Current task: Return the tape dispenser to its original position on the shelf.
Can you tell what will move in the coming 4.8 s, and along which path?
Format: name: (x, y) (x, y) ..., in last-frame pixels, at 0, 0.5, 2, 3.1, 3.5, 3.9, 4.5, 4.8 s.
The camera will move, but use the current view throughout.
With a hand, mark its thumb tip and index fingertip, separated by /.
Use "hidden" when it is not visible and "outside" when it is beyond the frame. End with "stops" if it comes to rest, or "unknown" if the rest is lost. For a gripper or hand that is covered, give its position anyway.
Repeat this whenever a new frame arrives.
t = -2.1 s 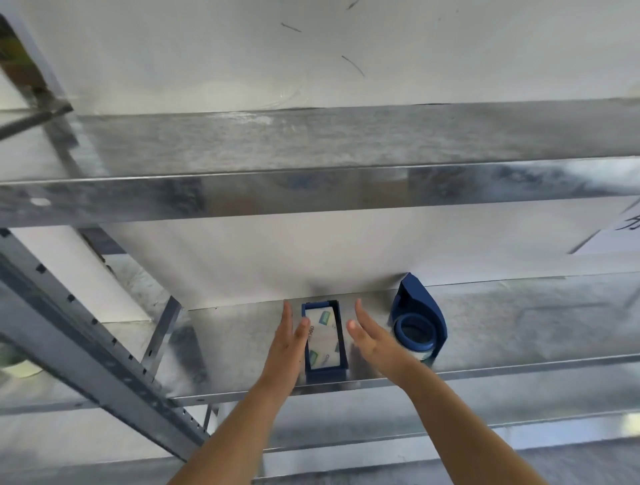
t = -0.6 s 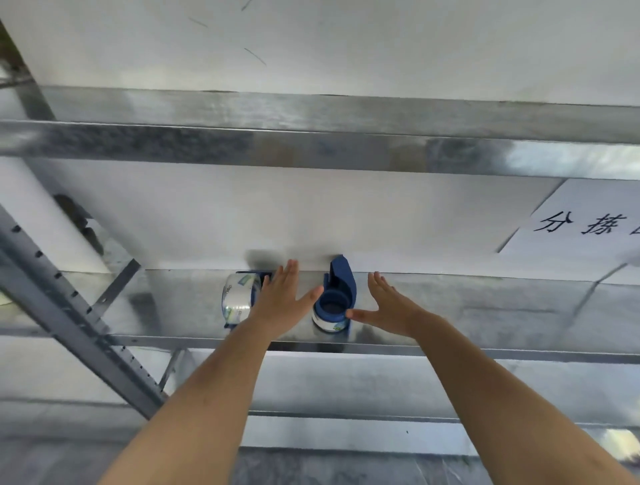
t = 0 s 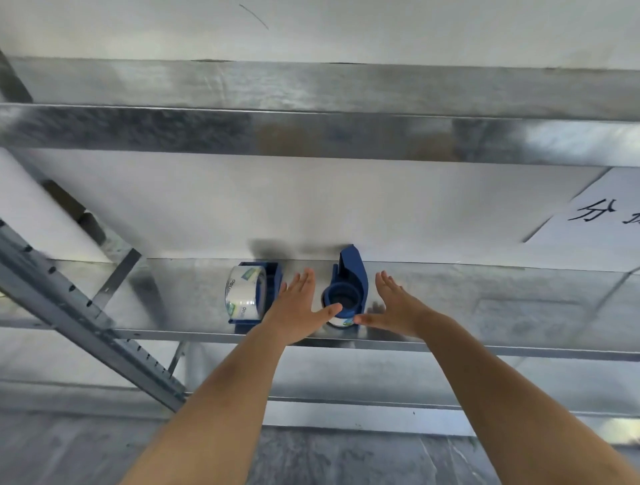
nearly empty tape roll: (341, 308) (341, 308) (342, 306) (344, 307) (345, 306) (345, 305) (365, 281) (387, 278)
left hand: (339, 304)/(312, 265) (347, 316)/(321, 272) (346, 321)/(332, 281) (346, 322)/(328, 279) (351, 331)/(326, 277) (350, 320)/(336, 280) (364, 298)/(355, 252) (383, 298)/(377, 250)
right hand: (352, 318)/(377, 271) (352, 323)/(378, 272) (357, 312)/(379, 267) (372, 309)/(395, 264) (372, 316)/(397, 262) (371, 324)/(396, 267) (363, 311)/(386, 249) (379, 304)/(405, 248)

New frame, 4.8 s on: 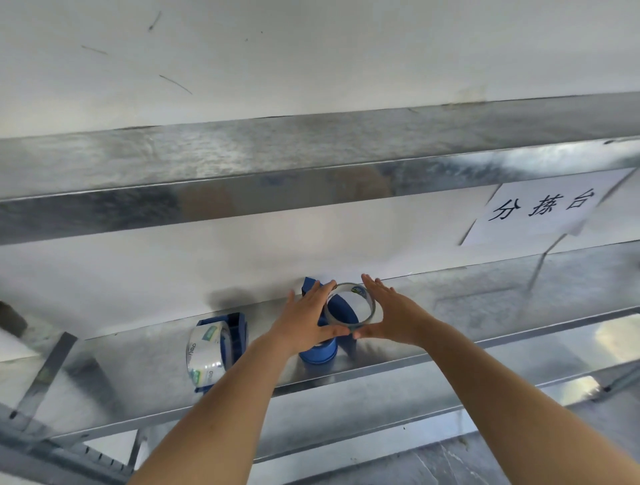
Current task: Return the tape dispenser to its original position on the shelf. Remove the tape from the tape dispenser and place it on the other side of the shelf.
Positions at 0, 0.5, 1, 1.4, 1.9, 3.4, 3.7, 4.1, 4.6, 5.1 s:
nearly empty tape roll: (350, 305) (409, 311) (599, 336) outside outside outside outside outside outside outside
left hand: (350, 326)/(335, 279) (397, 332)/(390, 279) (515, 343)/(491, 280) outside/(609, 295) outside outside outside outside outside outside
right hand: (348, 334)/(361, 272) (392, 339)/(414, 279) (530, 353)/(566, 300) outside outside outside outside outside outside outside

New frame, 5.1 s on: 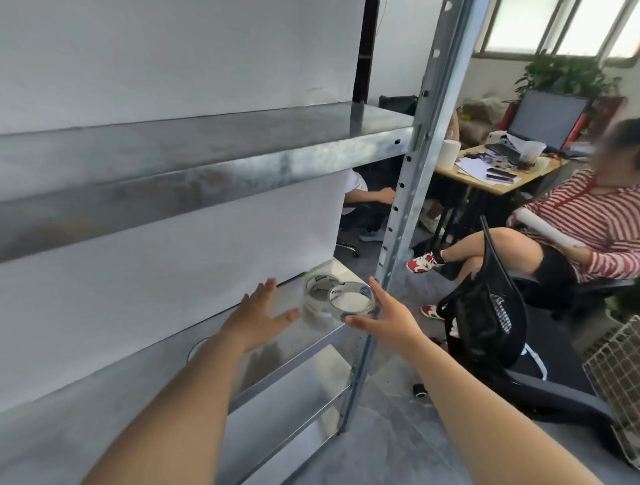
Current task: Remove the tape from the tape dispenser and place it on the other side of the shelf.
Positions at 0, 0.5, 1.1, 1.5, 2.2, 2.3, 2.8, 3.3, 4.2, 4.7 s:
nearly empty tape roll: (352, 301) (306, 291) (263, 325) (265, 328) (252, 324) stops
full clear tape roll: (320, 294) (320, 294) (320, 294) (320, 294) (320, 294) (320, 294) (320, 294) (320, 294) (325, 296) (304, 303)
left hand: (299, 307)/(272, 275) (269, 305)/(229, 282) (230, 340)/(179, 325) (231, 328)/(187, 315) (279, 305)/(245, 282) (285, 303)/(251, 279) (307, 298)/(276, 274) (304, 293)/(276, 271) (294, 298)/(259, 277) (261, 329)/(211, 312)
right hand: (341, 318)/(370, 274) (303, 310)/(316, 263) (264, 342)/(266, 297) (270, 349)/(278, 289) (303, 309)/(300, 268) (317, 307)/(314, 266) (336, 315)/(344, 271) (325, 311)/(342, 266) (324, 311)/(335, 268) (310, 328)/(300, 290)

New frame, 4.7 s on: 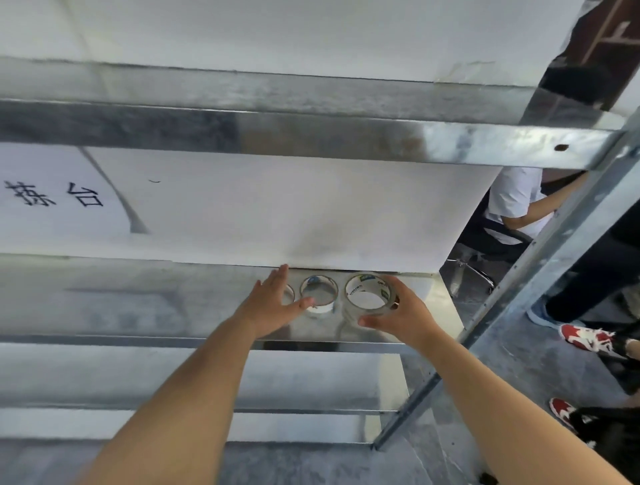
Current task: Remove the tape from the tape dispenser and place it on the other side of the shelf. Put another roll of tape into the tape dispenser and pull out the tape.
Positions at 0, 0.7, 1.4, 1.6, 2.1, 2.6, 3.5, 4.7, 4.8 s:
full clear tape roll: (369, 298) (171, 333) outside outside outside outside outside outside outside
left hand: (313, 297)/(285, 261) (93, 360)/(60, 316) outside outside outside outside outside outside outside
right hand: (360, 323)/(372, 284) (167, 368)/(208, 288) outside outside outside outside outside outside outside

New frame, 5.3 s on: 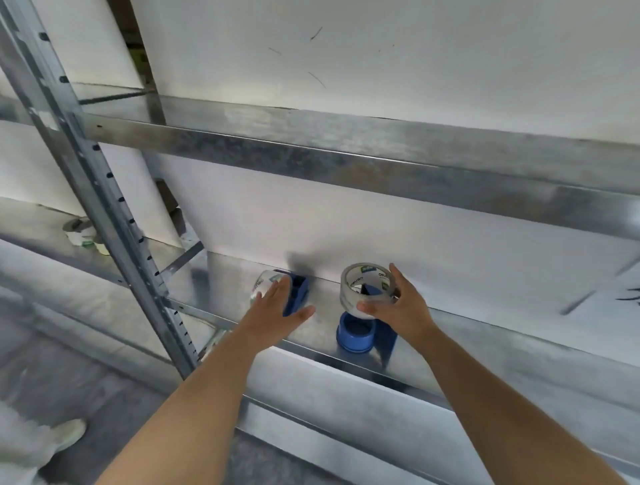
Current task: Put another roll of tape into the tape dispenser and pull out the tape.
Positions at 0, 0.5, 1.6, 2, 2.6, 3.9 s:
blue tape dispenser: (367, 328) (367, 328) (367, 328) (367, 328) (367, 328) (371, 309)
full clear tape roll: (367, 289) (365, 297) (357, 318) (355, 320) (346, 323) (347, 325)
left hand: (312, 304)/(287, 272) (313, 289)/(301, 255) (331, 292)/(321, 256) (330, 295)/(319, 258) (330, 299)/(320, 261) (324, 317)/(317, 276)
right hand: (357, 305)/(389, 265) (350, 310)/(395, 280) (338, 328)/(387, 304) (336, 332)/(387, 305) (331, 340)/(359, 292) (371, 340)/(323, 308)

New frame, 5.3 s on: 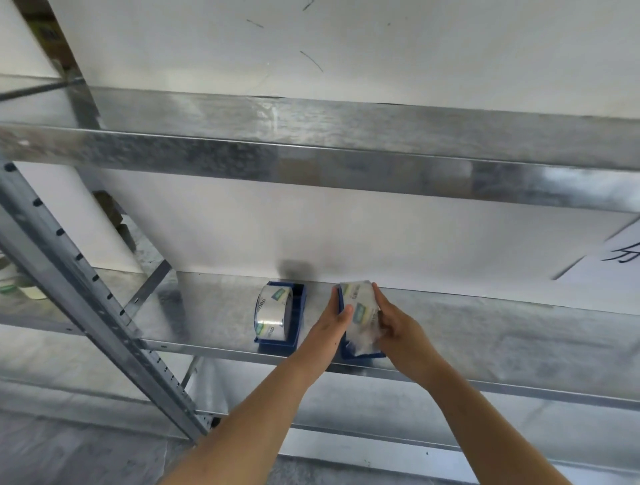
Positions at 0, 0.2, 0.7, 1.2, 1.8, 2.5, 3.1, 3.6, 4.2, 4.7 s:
blue tape dispenser: (360, 328) (355, 329) (358, 347) (357, 358) (356, 365) (362, 344) (365, 351) (361, 352) stops
full clear tape roll: (360, 316) (355, 319) (354, 330) (356, 336) (349, 354) (357, 359) (366, 364) (362, 367) (363, 372) (363, 385)
left hand: (353, 302)/(350, 285) (351, 302)/(344, 280) (350, 317)/(341, 292) (353, 336)/(346, 302) (371, 366)/(348, 320) (369, 390)/(341, 310) (382, 384)/(359, 331) (386, 399)/(351, 321) (383, 411)/(348, 317) (390, 425)/(346, 326)
right hand: (378, 339)/(370, 284) (373, 345)/(371, 282) (355, 347)/(349, 312) (365, 340)/(350, 323) (360, 334)/(344, 311) (363, 347)/(349, 327) (370, 349)/(390, 307) (361, 361)/(378, 314) (360, 370)/(359, 336) (373, 359)/(361, 337)

